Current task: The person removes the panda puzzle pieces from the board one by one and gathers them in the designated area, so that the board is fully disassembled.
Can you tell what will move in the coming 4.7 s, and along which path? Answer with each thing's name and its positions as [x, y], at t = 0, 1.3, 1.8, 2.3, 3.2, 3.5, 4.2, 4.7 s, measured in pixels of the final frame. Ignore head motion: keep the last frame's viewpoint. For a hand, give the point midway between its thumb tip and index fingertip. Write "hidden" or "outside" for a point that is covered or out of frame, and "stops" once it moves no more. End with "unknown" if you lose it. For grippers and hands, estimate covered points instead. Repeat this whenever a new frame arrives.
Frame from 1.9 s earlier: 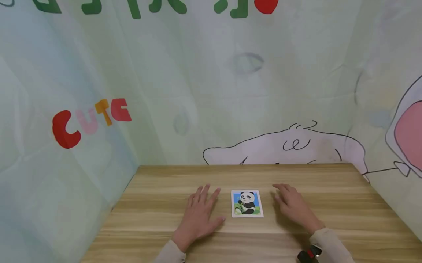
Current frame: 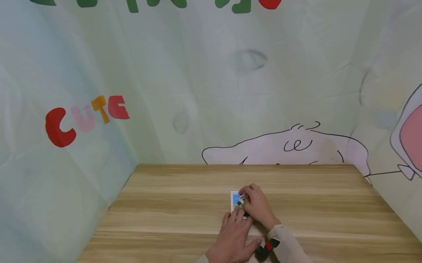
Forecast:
blue sky corner puzzle piece: [236, 197] [236, 197] [236, 197] [237, 197] [237, 197] [244, 190] [270, 188] [269, 188]
right hand: [234, 195] [234, 198] [234, 198] [234, 196] [231, 192] [239, 185] [262, 183] [261, 184]

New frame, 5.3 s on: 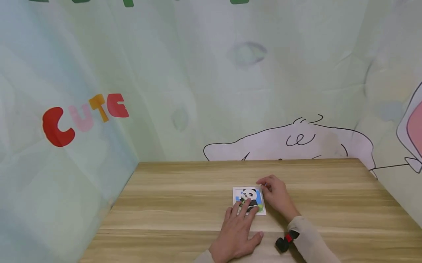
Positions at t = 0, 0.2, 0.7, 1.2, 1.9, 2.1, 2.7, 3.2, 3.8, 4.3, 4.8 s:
panda eyes puzzle piece: [249, 193] [249, 193] [249, 193] [248, 192] [257, 185] [271, 185] [283, 181] [284, 182] stops
right hand: [251, 185] [246, 189] [246, 192] [244, 190] [252, 181] [264, 180] [276, 176] [278, 179] [276, 175] [248, 194] [249, 194]

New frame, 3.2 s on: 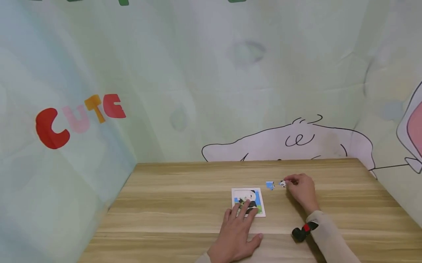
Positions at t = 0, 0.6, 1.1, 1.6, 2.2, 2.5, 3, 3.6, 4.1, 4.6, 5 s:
panda ear and sky puzzle piece: [255, 194] [255, 194] [255, 194] [255, 194] [255, 194] [255, 194] [255, 194] [256, 194] [255, 194] [256, 193] [276, 182]
right hand: [277, 180] [276, 175] [247, 195] [248, 195] [249, 197] [249, 196] [248, 195] [248, 195] [246, 194] [247, 194] [266, 178]

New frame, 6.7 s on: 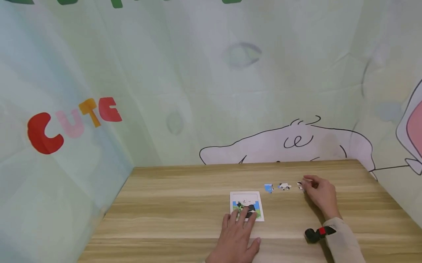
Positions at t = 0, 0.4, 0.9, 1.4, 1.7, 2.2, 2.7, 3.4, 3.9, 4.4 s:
bamboo and paw puzzle piece: [237, 205] [237, 205] [237, 205] [237, 205] [237, 205] [237, 204] [237, 204] [253, 195] [271, 202] [271, 200]
right hand: [294, 179] [289, 171] [248, 183] [230, 198] [230, 199] [231, 200] [231, 201] [247, 190] [265, 196] [265, 196]

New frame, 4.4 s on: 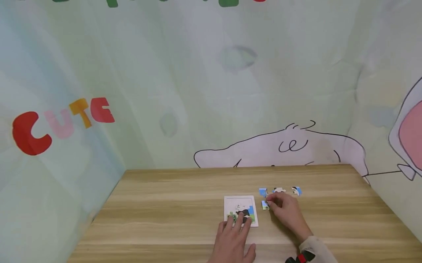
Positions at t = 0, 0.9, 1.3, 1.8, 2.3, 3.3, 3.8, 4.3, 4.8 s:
panda chest puzzle piece: [240, 209] [240, 209] [240, 209] [240, 209] [241, 207] [254, 197] [284, 197] [284, 202] [285, 203]
right hand: [259, 200] [239, 202] [235, 203] [233, 203] [234, 203] [247, 192] [276, 194] [275, 198] [268, 196]

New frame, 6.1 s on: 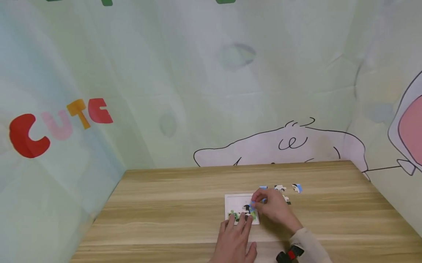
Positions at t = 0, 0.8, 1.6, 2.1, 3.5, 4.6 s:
panda arm and sky puzzle piece: [251, 206] [300, 194] [302, 200] stops
green grass corner puzzle piece: [233, 214] [233, 214] [233, 214] [233, 214] [232, 216] [272, 218]
right hand: [245, 202] [291, 192] [295, 195] [276, 186] [225, 208] [261, 210]

